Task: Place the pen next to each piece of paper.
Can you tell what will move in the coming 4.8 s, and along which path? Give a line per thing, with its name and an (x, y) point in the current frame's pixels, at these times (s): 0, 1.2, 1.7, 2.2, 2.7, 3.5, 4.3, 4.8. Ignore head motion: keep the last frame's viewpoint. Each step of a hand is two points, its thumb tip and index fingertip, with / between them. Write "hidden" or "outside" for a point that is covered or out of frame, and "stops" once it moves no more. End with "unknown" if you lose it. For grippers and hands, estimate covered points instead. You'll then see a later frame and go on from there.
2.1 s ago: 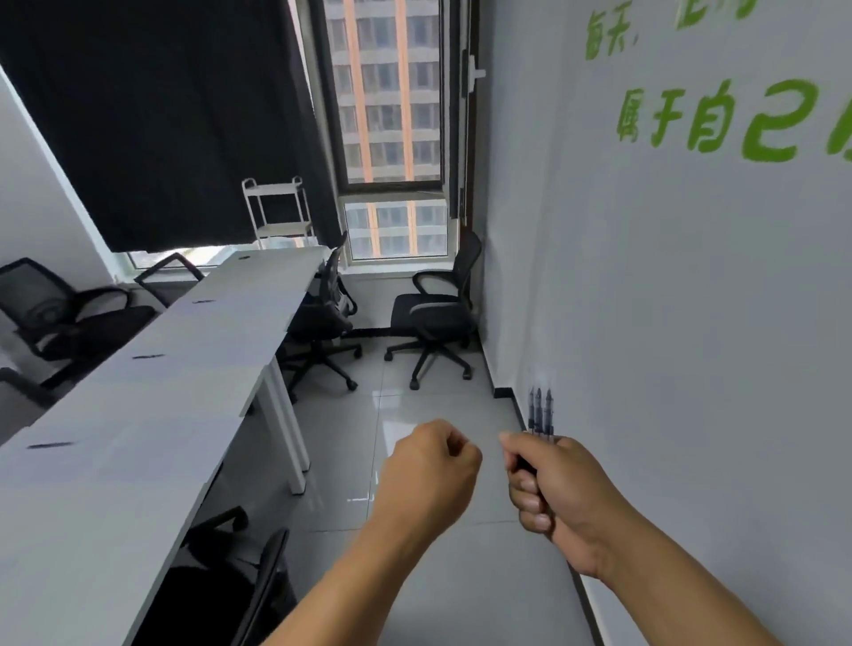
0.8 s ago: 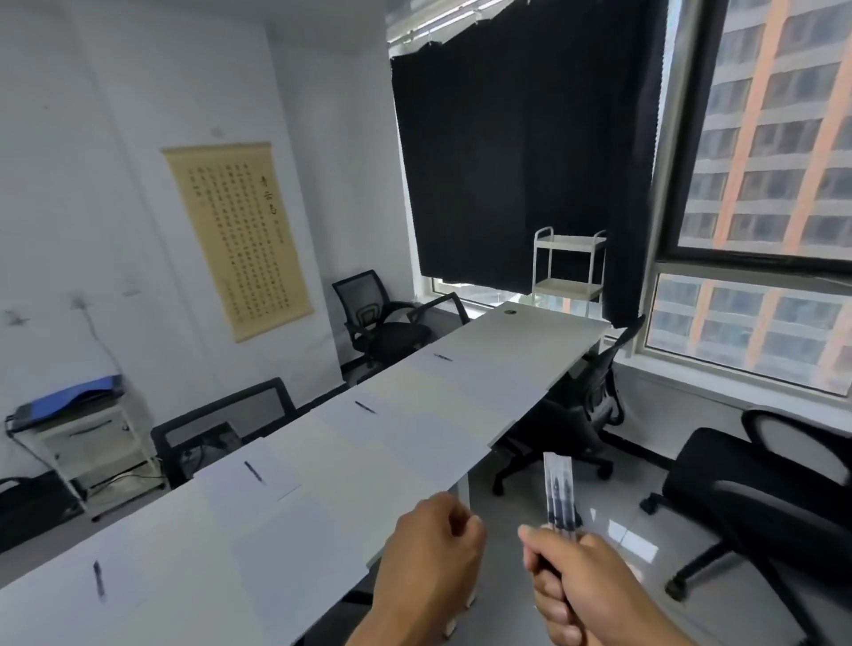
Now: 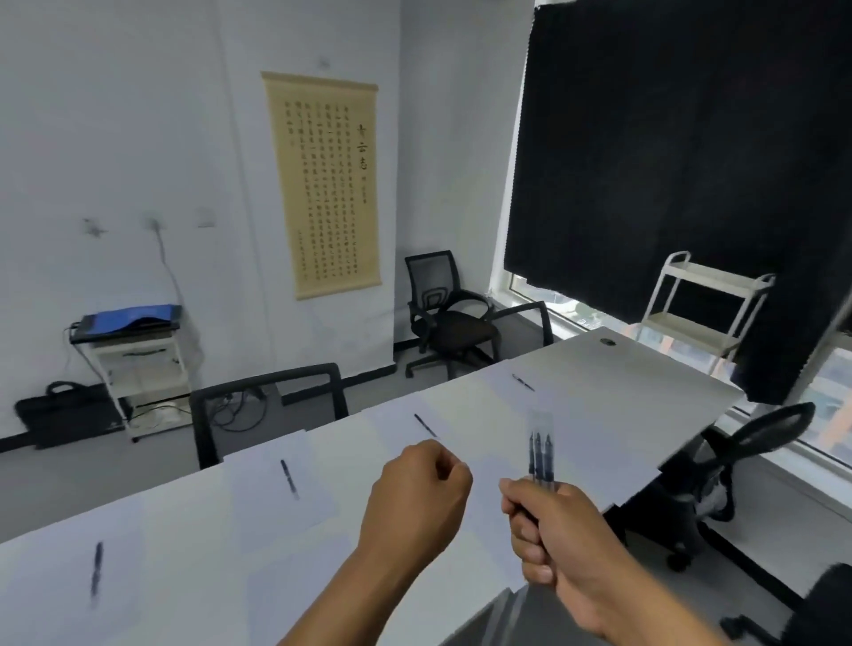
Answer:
black pen with clear cap: (532, 477) (337, 520) (319, 558) (302, 616) (301, 632) (302, 617) (312, 597) (312, 597)
black pen with clear cap: (541, 478) (346, 511) (333, 555) (351, 581) (357, 582) (359, 560) (433, 475) (572, 466)
black pen with clear cap: (549, 480) (353, 507) (340, 551) (357, 577) (363, 578) (365, 557) (441, 473) (586, 467)
left hand: (453, 460)/(456, 483) (318, 506)/(327, 516) (309, 551)/(313, 563) (289, 598)/(287, 618) (294, 611)/(297, 620) (293, 604)/(287, 613) (382, 486)/(374, 508) (547, 439)/(559, 450)
right hand: (500, 489)/(511, 512) (339, 542)/(326, 553) (324, 584)/(313, 603) (345, 612)/(337, 632) (354, 609)/(345, 630) (355, 589)/(346, 609) (425, 501)/(420, 506) (578, 493)/(560, 501)

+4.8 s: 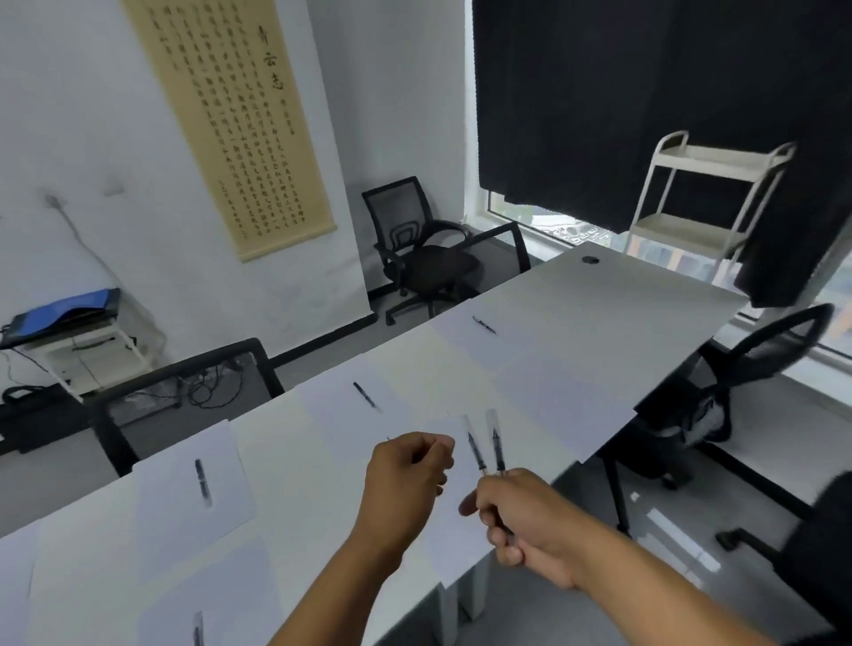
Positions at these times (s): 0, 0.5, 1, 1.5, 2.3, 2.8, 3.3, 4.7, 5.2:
black pen with clear cap: (482, 466) (556, 453) (519, 405) (457, 418) (446, 467) (446, 483) stops
black pen with clear cap: (501, 465) (571, 456) (534, 410) (487, 405) (485, 431) (492, 437) (493, 440) (560, 368) (588, 365)
left hand: (440, 438)/(455, 453) (543, 430)/(558, 451) (512, 394)/(521, 407) (444, 405)/(451, 418) (431, 460)/(436, 464) (433, 471)/(435, 478) (432, 481)/(430, 488) (515, 363)/(519, 378) (552, 375)/(556, 390)
right hand: (485, 505)/(465, 515) (568, 496)/(544, 513) (530, 437)/(518, 450) (481, 428)/(480, 439) (484, 455)/(485, 463) (492, 460)/(490, 472) (493, 461)/(492, 476) (562, 387)/(552, 398) (595, 376)/(587, 381)

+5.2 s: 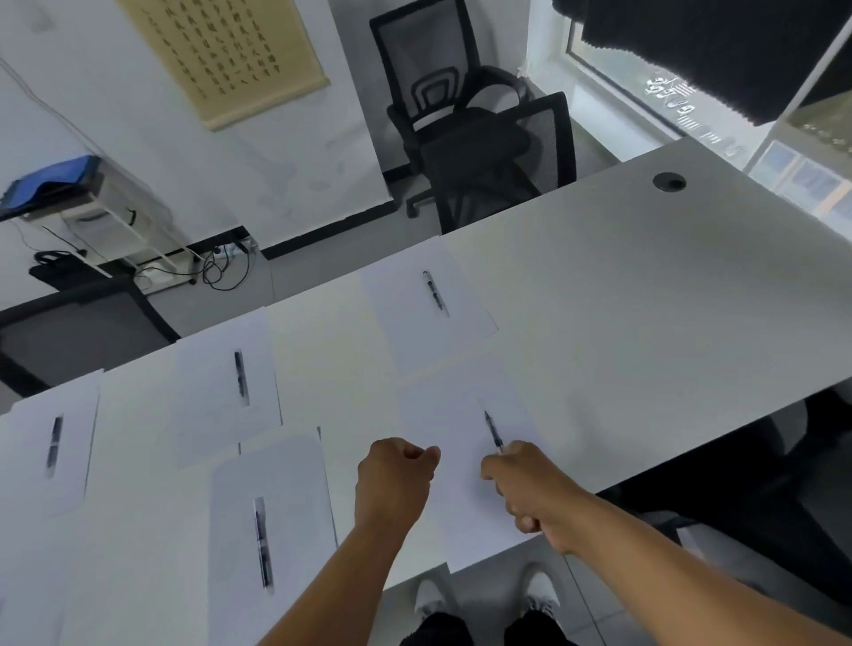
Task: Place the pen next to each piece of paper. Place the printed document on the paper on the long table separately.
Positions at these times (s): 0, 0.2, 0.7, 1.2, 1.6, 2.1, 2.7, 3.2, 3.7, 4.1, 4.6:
black pen with clear cap: (499, 444) (486, 437) (483, 431) (495, 433) (494, 427) (495, 427) (495, 426) hidden hidden hidden hidden
left hand: (427, 451)/(423, 478) (431, 454)/(424, 459) (442, 456)/(427, 421) (451, 469)/(434, 410) (456, 465)/(436, 407) (455, 465)/(435, 407) (453, 452)/(428, 394) (361, 429)/(313, 382) (18, 619)/outside unknown
right hand: (495, 474)/(487, 469) (493, 455)/(490, 461) (498, 449)/(495, 445) (503, 438)/(504, 445) (502, 438)/(505, 443) (502, 441)/(507, 443) (498, 433)/(515, 429) (376, 413)/(392, 359) (13, 615)/(39, 460) unknown

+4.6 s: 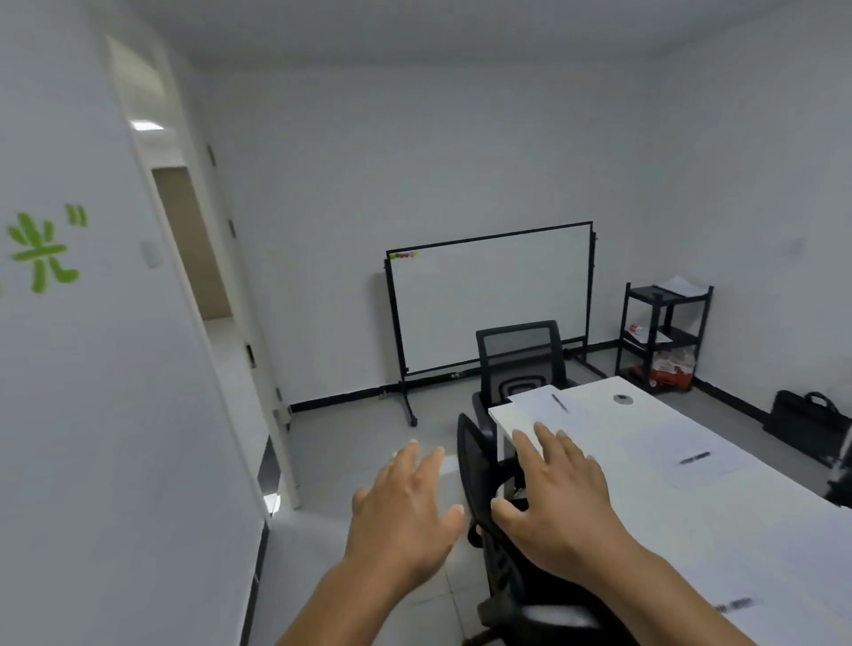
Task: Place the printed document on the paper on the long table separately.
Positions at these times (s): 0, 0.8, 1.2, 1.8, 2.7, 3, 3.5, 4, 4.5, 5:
left hand: (462, 497)/(437, 434) (394, 373)/(376, 347) (353, 341)/(342, 321) (362, 295)/(357, 281) (399, 256)/(399, 247) (414, 249)/(416, 241) (460, 238)/(464, 236) (521, 237)/(527, 236) (564, 230)/(569, 231) (606, 235)/(610, 236)
right hand: (497, 490)/(520, 421) (405, 371)/(416, 337) (351, 337)/(365, 310) (369, 291)/(383, 274) (409, 253)/(423, 242) (426, 247)/(440, 237) (470, 239)/(480, 242) (525, 237)/(533, 241) (568, 229)/(578, 231) (611, 234)/(618, 239)

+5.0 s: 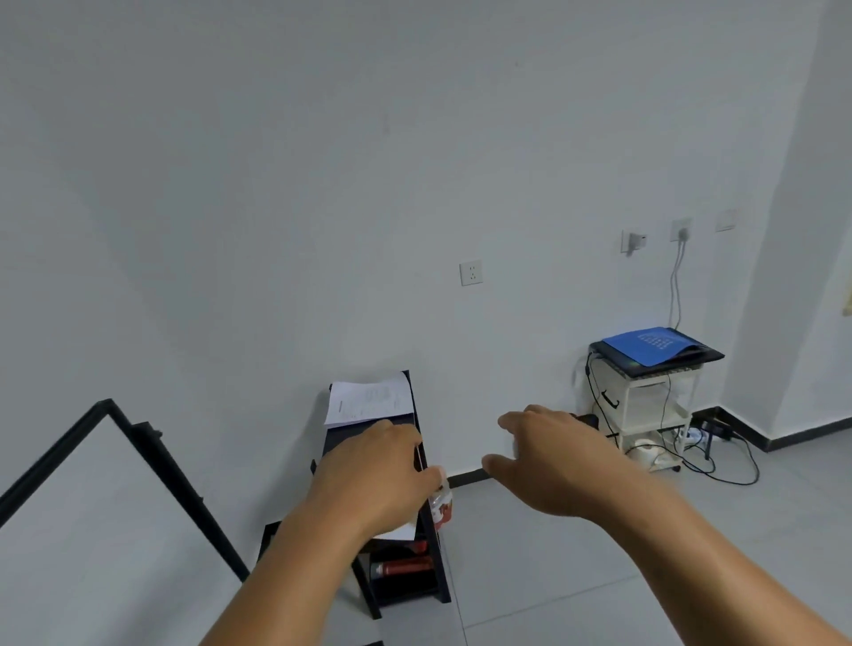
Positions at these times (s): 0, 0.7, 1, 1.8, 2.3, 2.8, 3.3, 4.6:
left hand: (443, 465)/(424, 448) (454, 331)/(441, 333) (451, 301)/(440, 305) (415, 306)/(401, 316) (385, 342)/(376, 354) (365, 379)/(370, 383) (369, 406)/(367, 407) (367, 409)/(360, 410)
right hand: (486, 454)/(508, 448) (469, 323)/(482, 323) (462, 290)/(474, 290) (419, 297)/(417, 299) (382, 325)/(381, 328) (364, 358)/(363, 361) (366, 384)/(363, 382) (367, 386)/(362, 388)

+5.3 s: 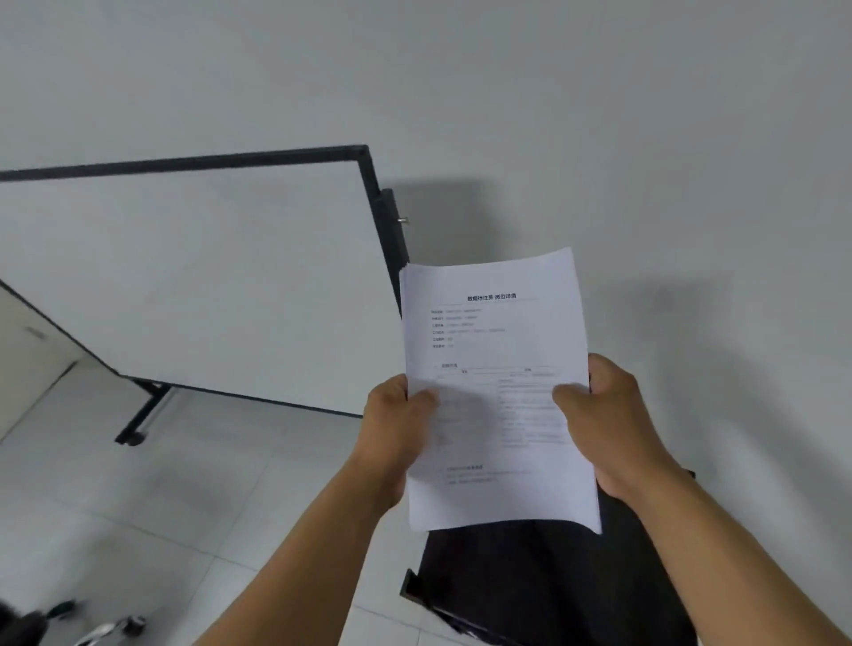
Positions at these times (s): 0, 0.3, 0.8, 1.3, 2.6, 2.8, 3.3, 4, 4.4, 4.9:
stack of printed documents: (498, 393) (363, 295) outside hidden outside outside outside outside outside outside
left hand: (428, 408)/(453, 396) (257, 315)/(289, 316) outside unknown
right hand: (570, 398)/(550, 387) (460, 285)/(426, 258) unknown

